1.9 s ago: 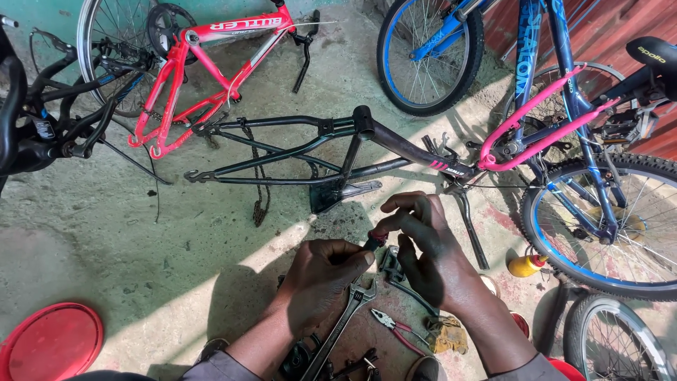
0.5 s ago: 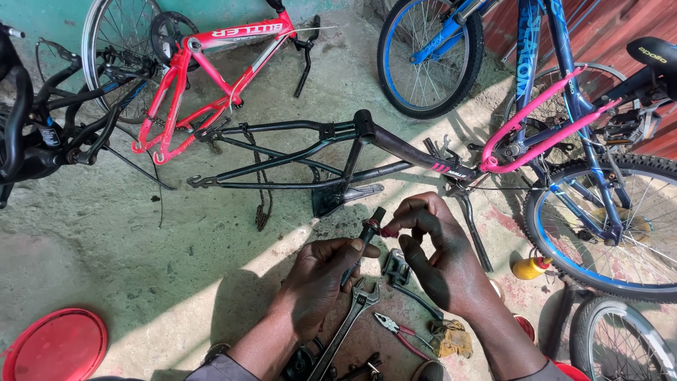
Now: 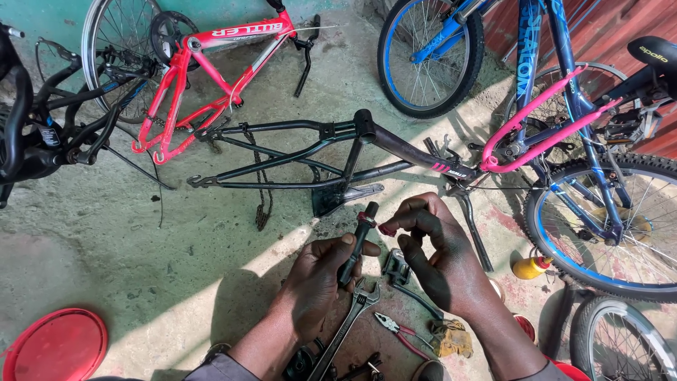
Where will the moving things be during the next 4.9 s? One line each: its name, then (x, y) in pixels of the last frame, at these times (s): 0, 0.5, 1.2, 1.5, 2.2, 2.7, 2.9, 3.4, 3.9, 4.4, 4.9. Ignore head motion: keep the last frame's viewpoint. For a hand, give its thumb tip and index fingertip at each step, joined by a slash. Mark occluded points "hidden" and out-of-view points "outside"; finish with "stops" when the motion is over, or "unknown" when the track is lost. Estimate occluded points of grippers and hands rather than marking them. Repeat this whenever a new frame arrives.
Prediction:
black bottom bracket axle: (358, 243) (361, 247) (361, 243) (363, 245) (366, 238) (359, 235) (360, 241) (356, 238) (351, 238) (352, 231) (352, 229)
left hand: (352, 236)/(376, 253) (354, 237)/(378, 259) (352, 234)/(380, 256) (356, 237)/(383, 257) (364, 247)/(379, 261) (360, 242)/(367, 262) (353, 236)/(368, 257) (346, 235)/(360, 248) (340, 230)/(352, 253) (348, 234)/(350, 246) (345, 231)/(348, 246)
right hand: (402, 244)/(385, 235) (407, 259)/(372, 235) (400, 247)/(373, 225) (397, 240)/(376, 211) (404, 239)/(387, 235) (394, 245)/(374, 212) (393, 250)/(370, 212) (396, 244)/(376, 211) (395, 246)/(375, 213) (391, 249)/(374, 208) (386, 257)/(365, 219)

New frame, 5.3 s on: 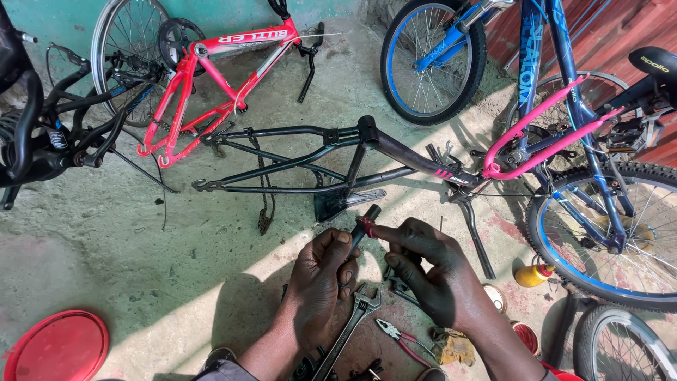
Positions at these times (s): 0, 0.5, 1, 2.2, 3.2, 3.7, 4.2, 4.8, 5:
black bottom bracket axle: (355, 236) (350, 234) (351, 221) (362, 235) stops
left hand: (347, 235)/(352, 253) (337, 228)/(357, 255) (342, 232)/(357, 243) (349, 242)/(365, 263) (360, 249)/(362, 264) (359, 249)/(359, 261) (359, 250)/(361, 264) (361, 251)/(359, 259) (362, 254)/(359, 256)
right hand: (389, 261)/(368, 230) (390, 254)/(379, 218) (418, 234)/(416, 195) (403, 247)/(392, 219) (399, 250)/(389, 210) (404, 257)/(385, 233) (401, 242)/(390, 206) (390, 250)/(382, 210) (382, 260)/(372, 217)

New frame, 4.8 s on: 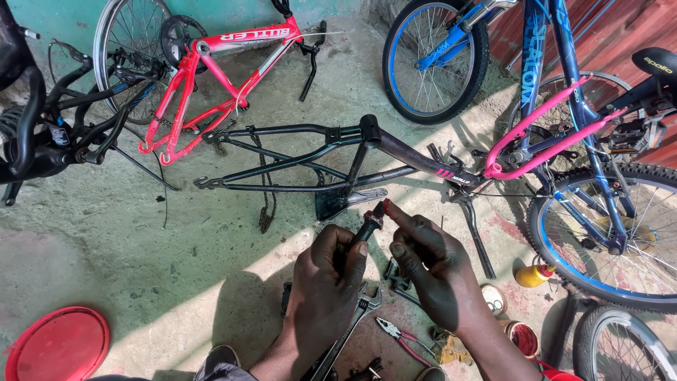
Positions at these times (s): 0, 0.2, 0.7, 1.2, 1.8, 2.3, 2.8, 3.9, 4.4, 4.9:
black bottom bracket axle: (364, 233) (363, 236) (363, 240) (363, 242) (357, 236) (357, 230) (362, 232) (363, 219) (387, 176) (379, 165)
left hand: (362, 249)/(360, 258) (363, 253)/(359, 255) (365, 255)/(358, 248) (363, 253)/(353, 247) (358, 247)/(346, 246) (351, 243)/(345, 249) (353, 245)/(349, 256) (356, 215)/(376, 229) (378, 187)/(374, 209) (335, 186)/(348, 192)
right hand: (390, 249)/(382, 209) (382, 259)/(373, 216) (390, 253)/(382, 214) (393, 254)/(380, 223) (399, 250)/(391, 219) (390, 255)/(379, 217) (385, 256)/(378, 236) (394, 233)/(410, 199) (392, 203)/(407, 194) (381, 188)/(395, 188)

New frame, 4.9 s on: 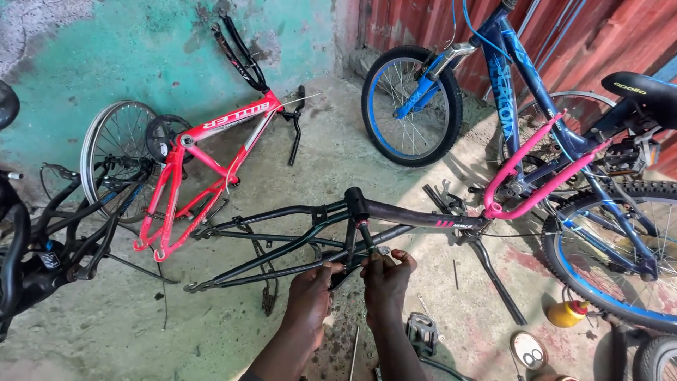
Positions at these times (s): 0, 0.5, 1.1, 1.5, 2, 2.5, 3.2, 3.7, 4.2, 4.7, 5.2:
black bottom bracket axle: (367, 239) (364, 227) (360, 214) (356, 211) (358, 217) stops
small round bearing cup: hidden hidden hidden hidden hidden (351, 265) (343, 272) (350, 263) (344, 255) (346, 256) (341, 251)
left hand: (328, 266)/(342, 268) (325, 261)/(340, 265) (325, 260)/(340, 264) (325, 261)/(341, 264) (318, 257)/(336, 252) (337, 258)/(348, 246) (349, 270)/(355, 246) (345, 267)/(347, 252) (342, 264)/(346, 245) (350, 269)/(345, 245) (342, 262)/(338, 246)
right hand: (376, 257)/(391, 253) (370, 236)/(355, 246) (364, 224)/(379, 227) (361, 223)/(374, 220) (377, 230)/(393, 227) (345, 285)/(348, 254) (345, 283)/(348, 260) (349, 293)/(347, 289) (344, 303)/(346, 263) (361, 291)/(353, 265) (354, 296)/(348, 256)

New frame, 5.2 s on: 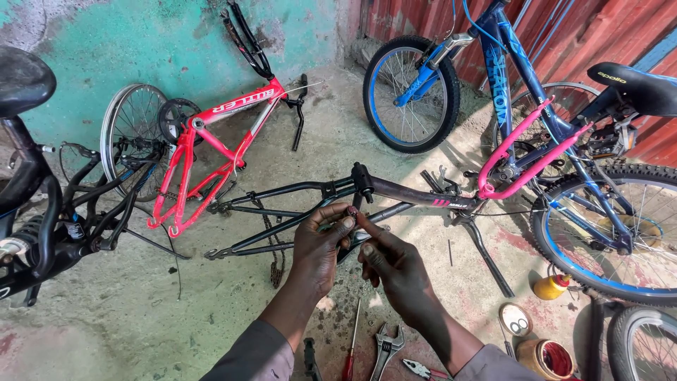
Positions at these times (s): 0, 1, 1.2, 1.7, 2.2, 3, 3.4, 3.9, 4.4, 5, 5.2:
small round bearing cup: (350, 214) (369, 226) (369, 233) (384, 233) (401, 238) (389, 233) (389, 223) (388, 222) stops
black bicycle frame with pink fork: (364, 184) (364, 184) (364, 184) (362, 183) (377, 209) stops
left hand: (351, 224)/(347, 210) (359, 228)/(360, 225) (356, 230)/(362, 232) (296, 227)/(289, 222) (330, 256)/(306, 266) (344, 246)/(325, 264) stops
right hand: (363, 250)/(358, 217) (366, 240)/(373, 215) (354, 240)/(364, 227) (376, 235)/(390, 229) (405, 234)/(407, 232) (399, 235)/(394, 230) (385, 223)/(398, 221) (381, 219)/(395, 219) (396, 222)/(388, 226) (374, 223)/(390, 218) (387, 217)/(383, 228)

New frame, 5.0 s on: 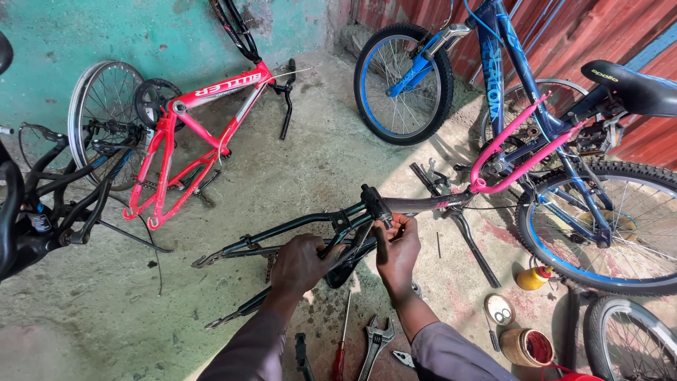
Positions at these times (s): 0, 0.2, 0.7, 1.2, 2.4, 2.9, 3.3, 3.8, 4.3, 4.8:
right hand: (374, 221)/(390, 215) (386, 214)/(382, 226) (366, 226)/(387, 226) (383, 216)/(382, 231) (370, 223)/(382, 222) (379, 220)/(387, 219) (398, 211)/(380, 220) (379, 219)/(389, 221) (394, 216)/(380, 216) (382, 216)/(388, 219)

